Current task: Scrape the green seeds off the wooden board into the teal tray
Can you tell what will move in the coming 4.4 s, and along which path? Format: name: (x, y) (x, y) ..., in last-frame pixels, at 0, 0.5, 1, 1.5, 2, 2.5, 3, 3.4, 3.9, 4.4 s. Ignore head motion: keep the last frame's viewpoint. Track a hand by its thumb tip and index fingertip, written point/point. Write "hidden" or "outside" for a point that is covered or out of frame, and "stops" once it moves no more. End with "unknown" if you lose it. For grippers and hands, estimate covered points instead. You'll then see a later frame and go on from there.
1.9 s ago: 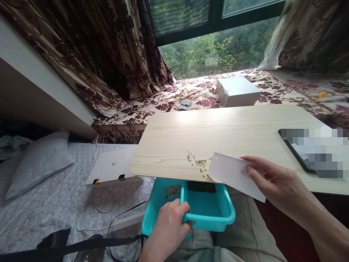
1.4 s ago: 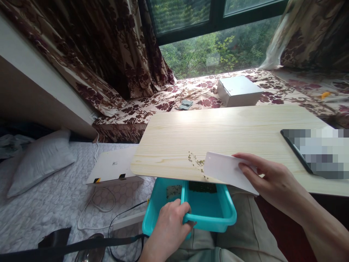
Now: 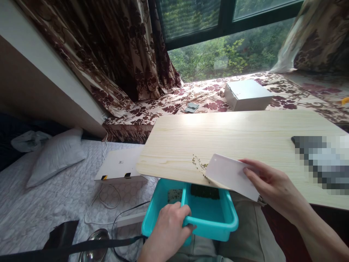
white plastic scraper card: (233, 175) (227, 175) (226, 175) (230, 183) (239, 168) (227, 169) (226, 171) (229, 174) (231, 176) (229, 178)
teal divided tray: (190, 208) (187, 209) (187, 210) (188, 210) (200, 216) (199, 215) (199, 215) (200, 215) (200, 216) (192, 212)
left hand: (188, 225)/(188, 222) (186, 226)/(186, 223) (186, 226)/(185, 224) (187, 228)/(187, 224) (197, 234)/(196, 228) (195, 233)/(194, 228) (196, 232)/(196, 228) (196, 232)/(196, 227) (197, 234)/(197, 229) (190, 230)/(190, 226)
right hand: (243, 168)/(236, 162) (237, 169)/(231, 163) (236, 169)/(229, 163) (241, 175)/(233, 170) (254, 164)/(245, 157) (239, 161)/(231, 156) (238, 163)/(231, 158) (240, 166)/(233, 161) (241, 168)/(234, 162) (239, 169)/(232, 163)

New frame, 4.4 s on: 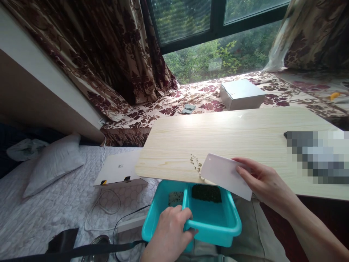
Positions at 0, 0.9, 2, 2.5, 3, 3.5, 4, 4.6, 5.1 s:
white plastic scraper card: (226, 175) (225, 173) (237, 174) (232, 173) (232, 174) (233, 174) (230, 172) (232, 177) (233, 180)
right hand: (235, 166)/(229, 161) (234, 166)/(229, 161) (247, 167)/(242, 161) (243, 167)/(237, 161) (243, 167)/(236, 162) (243, 168)/(236, 163) (240, 166)/(234, 161) (241, 169)/(235, 165) (243, 172)/(236, 168)

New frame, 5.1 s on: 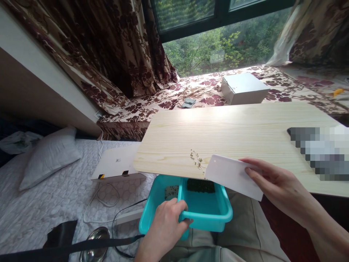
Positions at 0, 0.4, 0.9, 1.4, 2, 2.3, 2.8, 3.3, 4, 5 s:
white plastic scraper card: (234, 175) (233, 171) (229, 173) (238, 178) (231, 172) (226, 170) (223, 164) (224, 166) (219, 170) (222, 174)
right hand: (246, 168)/(237, 163) (244, 165)/(236, 159) (240, 165)/(232, 160) (250, 172)/(243, 166) (242, 167)/(237, 160) (240, 165)/(233, 158) (234, 158)/(228, 154) (234, 160)/(228, 156) (229, 163)/(223, 158) (232, 167)/(225, 162)

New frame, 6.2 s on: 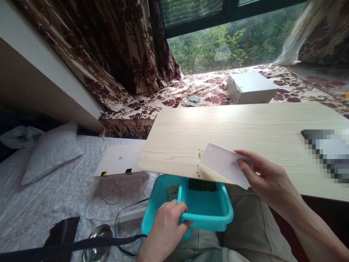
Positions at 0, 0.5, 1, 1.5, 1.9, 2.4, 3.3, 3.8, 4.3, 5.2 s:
white plastic scraper card: (226, 164) (218, 166) (228, 171) (229, 165) (227, 166) (224, 168) (232, 178) (263, 166) (241, 171) (226, 167)
teal divided tray: (187, 203) (181, 204) (194, 207) (194, 206) (189, 205) (188, 205) (182, 205) (218, 212) (228, 214) (225, 211)
left hand: (183, 219)/(186, 219) (179, 219)/(181, 219) (192, 224)/(192, 222) (190, 223)/(192, 221) (186, 222)/(187, 221) (186, 222)/(186, 220) (182, 223)/(183, 220) (214, 228)/(211, 225) (226, 229)/(221, 224) (224, 228)/(219, 223)
right hand: (239, 161)/(231, 154) (230, 163)/(222, 157) (242, 166)/(234, 159) (244, 161)/(236, 154) (241, 161)/(231, 155) (237, 162)/(228, 155) (246, 171)/(237, 166) (283, 164)/(275, 157) (259, 167)/(251, 160) (240, 163)/(232, 156)

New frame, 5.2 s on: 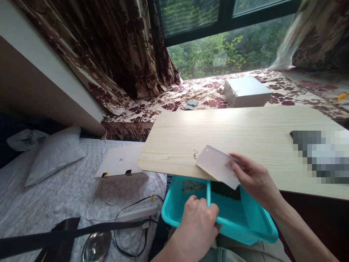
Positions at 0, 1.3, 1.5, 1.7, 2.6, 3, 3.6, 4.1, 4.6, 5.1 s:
white plastic scraper card: (219, 166) (247, 161) (245, 162) (246, 163) (232, 164) (227, 155) (227, 161) (224, 164) (219, 162) (219, 163)
teal divided tray: (218, 208) (191, 206) (193, 207) (194, 207) (187, 204) (185, 204) stops
left hand: (217, 224)/(213, 220) (189, 222)/(190, 219) (191, 222)/(192, 220) (191, 221)/(192, 219) (186, 221)/(188, 218) (184, 221)/(185, 218) stops
right hand: (230, 161)/(225, 156) (262, 156)/(254, 150) (259, 156)/(252, 151) (261, 158)/(253, 152) (243, 159)/(236, 154) (239, 149)/(234, 144) (236, 152)/(230, 149) (233, 155)/(227, 151) (227, 153)/(221, 150) (228, 155)/(221, 152)

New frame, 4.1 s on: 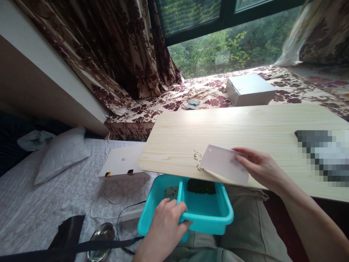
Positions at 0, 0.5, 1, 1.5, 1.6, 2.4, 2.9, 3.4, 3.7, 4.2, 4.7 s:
white plastic scraper card: (225, 164) (219, 163) (220, 163) (213, 164) (211, 165) (206, 168) (227, 161) (239, 161) (241, 162) (226, 171) (232, 156)
teal divided tray: (186, 205) (185, 204) (184, 204) (184, 204) (183, 204) (177, 203) (182, 204) (193, 206) (214, 212) (218, 212) (199, 208)
left hand: (184, 220)/(185, 217) (183, 220)/(184, 217) (183, 220)/(184, 217) (183, 219)/(183, 217) (183, 220)/(183, 217) (177, 215)/(177, 215) (181, 219)/(182, 217) (191, 221)/(191, 218) (210, 229)/(206, 225) (215, 227)/(211, 222) (194, 226)/(194, 222)
right hand: (233, 155)/(228, 152) (228, 154)/(222, 150) (228, 156)/(222, 153) (222, 156)/(217, 152) (220, 157)/(215, 153) (215, 160)/(210, 157) (236, 156)/(230, 150) (253, 156)/(247, 150) (256, 157)/(251, 151) (235, 164)/(230, 159) (245, 150)/(241, 146)

